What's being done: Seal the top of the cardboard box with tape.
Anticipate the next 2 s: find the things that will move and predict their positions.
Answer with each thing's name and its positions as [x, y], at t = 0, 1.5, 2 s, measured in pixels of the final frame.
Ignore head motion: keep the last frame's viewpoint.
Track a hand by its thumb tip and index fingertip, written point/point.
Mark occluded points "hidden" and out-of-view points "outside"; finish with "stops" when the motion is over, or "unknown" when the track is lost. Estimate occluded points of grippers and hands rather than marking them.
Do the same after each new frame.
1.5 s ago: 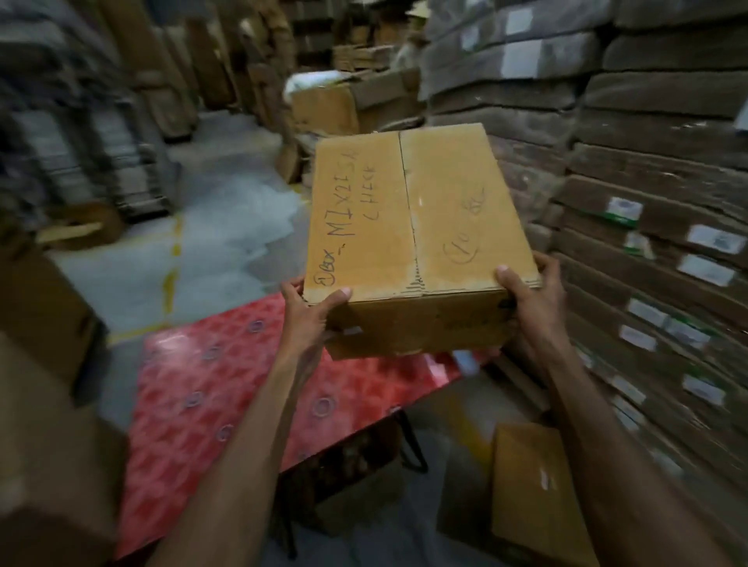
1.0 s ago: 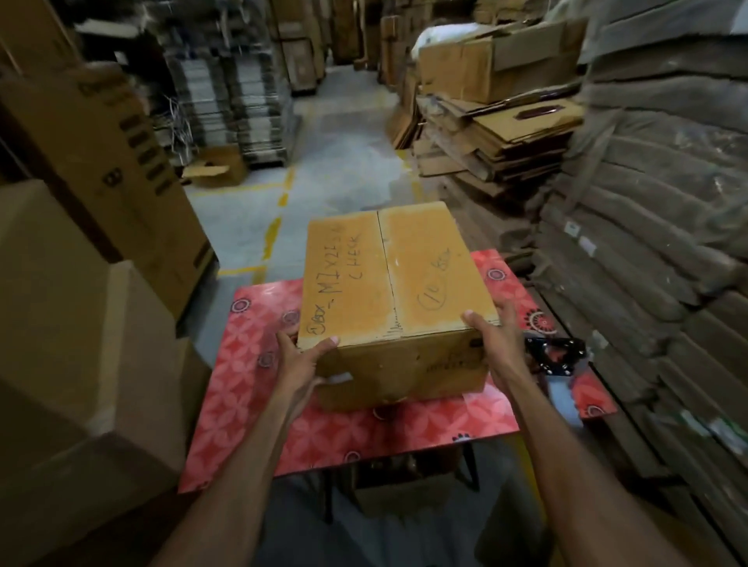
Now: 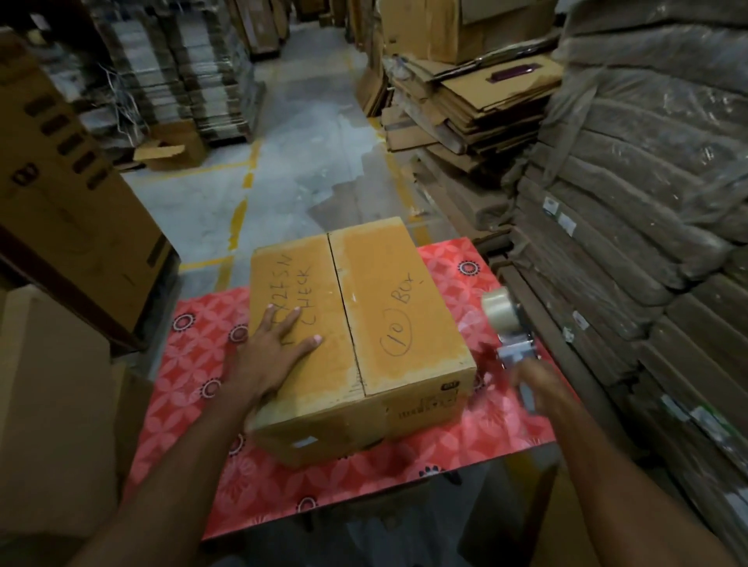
tape dispenser with clear tape roll: [514, 339] [371, 262] [394, 279]
left hand: [319, 338]/[299, 307] [297, 262]/[299, 257] [305, 241]/[301, 245]
right hand: [504, 378]/[506, 378] [336, 301]/[336, 298] [367, 315]/[364, 312]

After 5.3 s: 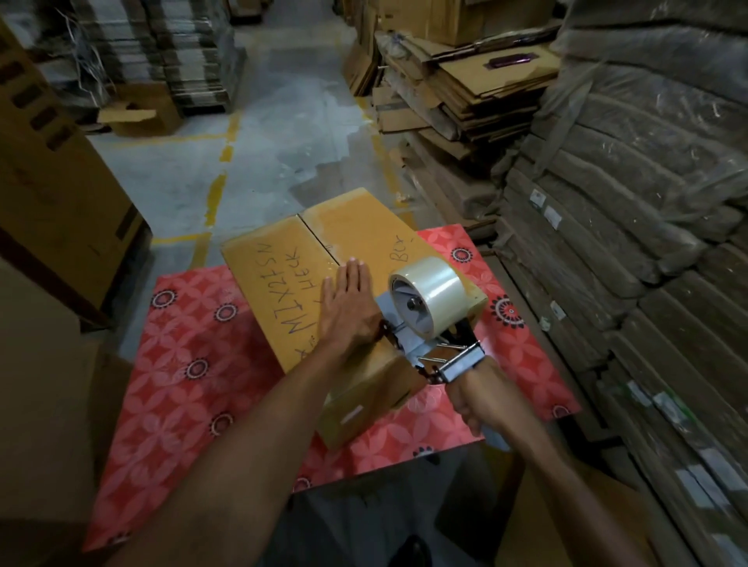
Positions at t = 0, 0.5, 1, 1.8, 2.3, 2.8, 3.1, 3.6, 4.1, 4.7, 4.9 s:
cardboard box with handwriting: hidden [353, 298] [355, 304] [353, 319] stops
tape dispenser with clear tape roll: hidden hidden [449, 376] [540, 362] [529, 365] stops

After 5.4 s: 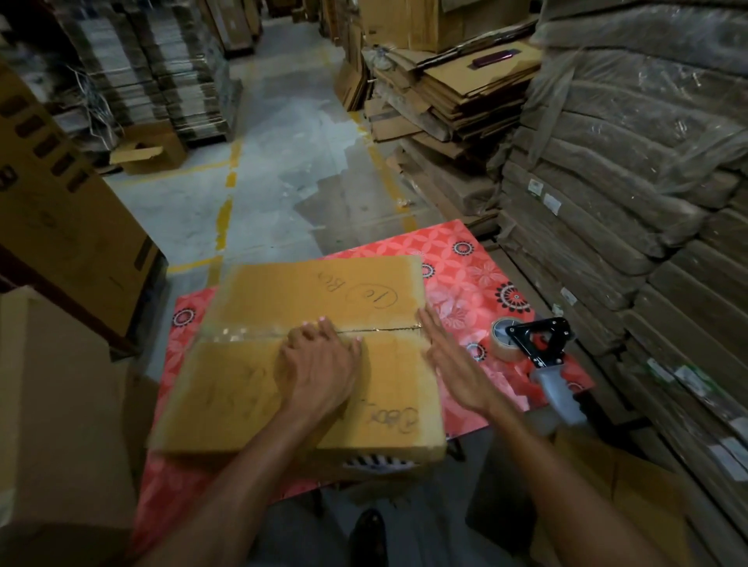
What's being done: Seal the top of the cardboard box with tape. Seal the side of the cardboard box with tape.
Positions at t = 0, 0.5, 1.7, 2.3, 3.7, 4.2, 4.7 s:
cardboard box with handwriting: [310, 354] [319, 363] [343, 338] stops
tape dispenser with clear tape roll: [538, 347] [535, 342] [424, 216] [449, 226] [428, 240] [421, 234] [452, 270]
left hand: [354, 336]/[319, 318] [407, 324]/[390, 287] [382, 237]/[387, 241] [404, 242]/[405, 245] [392, 222]/[390, 229] unknown
right hand: [427, 344]/[423, 309] [538, 366]/[558, 353] [425, 277]/[426, 272] [426, 275]/[434, 271] [421, 284]/[422, 278] [419, 273]/[417, 280] [454, 317]/[450, 322]

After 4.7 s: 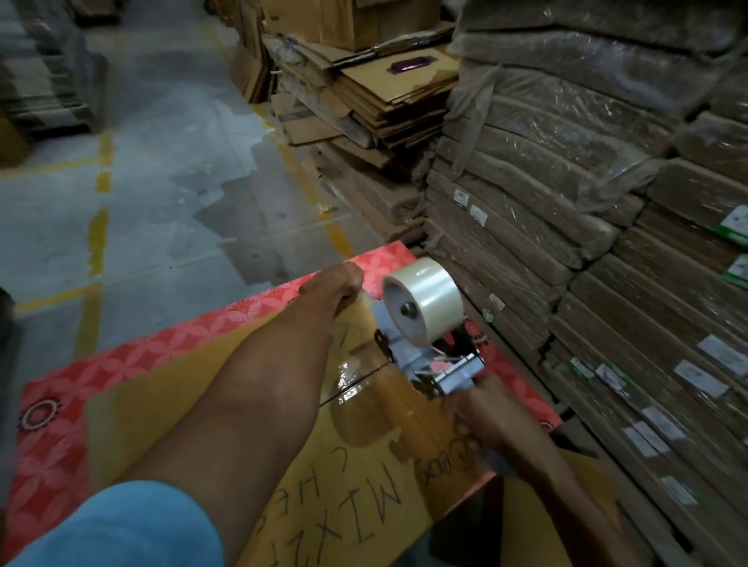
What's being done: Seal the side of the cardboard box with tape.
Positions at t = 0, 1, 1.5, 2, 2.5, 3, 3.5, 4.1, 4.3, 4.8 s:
cardboard box with handwriting: [292, 433] [292, 433] [281, 449] [272, 435] [262, 409] [261, 417] [263, 420] [265, 418] [264, 419] [262, 413]
tape dispenser with clear tape roll: [427, 333] [422, 335] [430, 336] [437, 338] [456, 367] [472, 389] [486, 435] [517, 445] [497, 383] [480, 388]
left hand: [345, 286]/[351, 289] [366, 287]/[353, 294] [381, 283]/[361, 277] [370, 319]/[348, 272] [377, 285]/[341, 256] [406, 331]/[388, 295] [428, 336]/[419, 319] [469, 411]/[443, 388] [474, 430]/[449, 402] [468, 403]/[449, 361]
right hand: [443, 400]/[440, 409] [453, 414]/[453, 423] unknown

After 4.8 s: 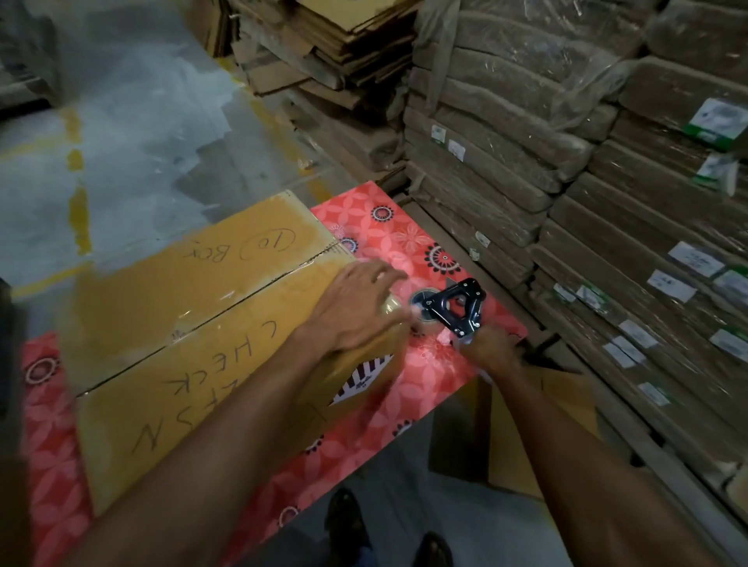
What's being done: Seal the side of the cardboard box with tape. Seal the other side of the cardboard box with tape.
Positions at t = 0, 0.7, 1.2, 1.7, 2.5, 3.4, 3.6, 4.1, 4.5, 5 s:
cardboard box with handwriting: [234, 339] [238, 342] [238, 342] [238, 342] [238, 342] [252, 341] [254, 339] [177, 334] [167, 396] [231, 378]
left hand: [418, 307]/[406, 277] [286, 193]/[298, 193] [301, 196]/[299, 185] [329, 253]/[327, 222] [366, 300]/[348, 261] [209, 294]/[193, 259] [129, 288]/[119, 264] [168, 447]/[154, 448] [210, 392]/[201, 340] [319, 355]/[286, 308]
right hand: [463, 346]/[471, 351] [283, 220]/[293, 193] [317, 272]/[324, 238] [322, 279]/[332, 245] [379, 340]/[399, 299] [296, 385]/[369, 358] [168, 480]/[301, 414] [234, 318]/[239, 316] [212, 496]/[220, 397] [378, 392]/[366, 349]

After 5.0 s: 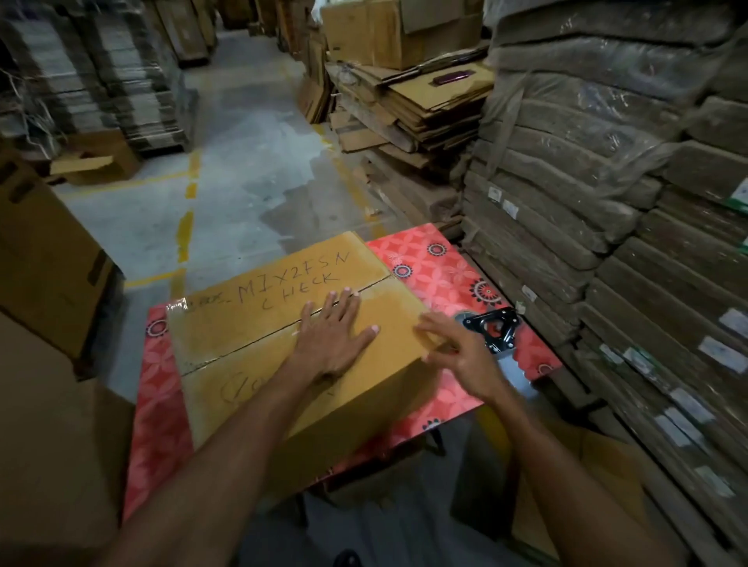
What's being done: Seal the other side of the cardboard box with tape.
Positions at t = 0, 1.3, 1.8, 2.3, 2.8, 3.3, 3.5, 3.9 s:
cardboard box with handwriting: [302, 345] [327, 313] stops
tape dispenser with clear tape roll: [494, 333] [459, 200] [405, 203] [421, 225] [418, 225] [409, 226] [408, 224] [417, 237]
left hand: [376, 325]/[356, 291] [382, 212]/[387, 230] [369, 234]/[374, 231] [354, 209]/[355, 212] [368, 211]/[369, 216] [359, 224]/[356, 229] [385, 218]/[381, 228] [375, 230]/[373, 222]
right hand: [418, 354]/[412, 325] [439, 243]/[436, 245] [395, 247]/[400, 246] [412, 263]/[410, 255] [411, 261]/[411, 256] [410, 266]/[409, 260] [408, 266]/[409, 260] [429, 284]/[425, 281]

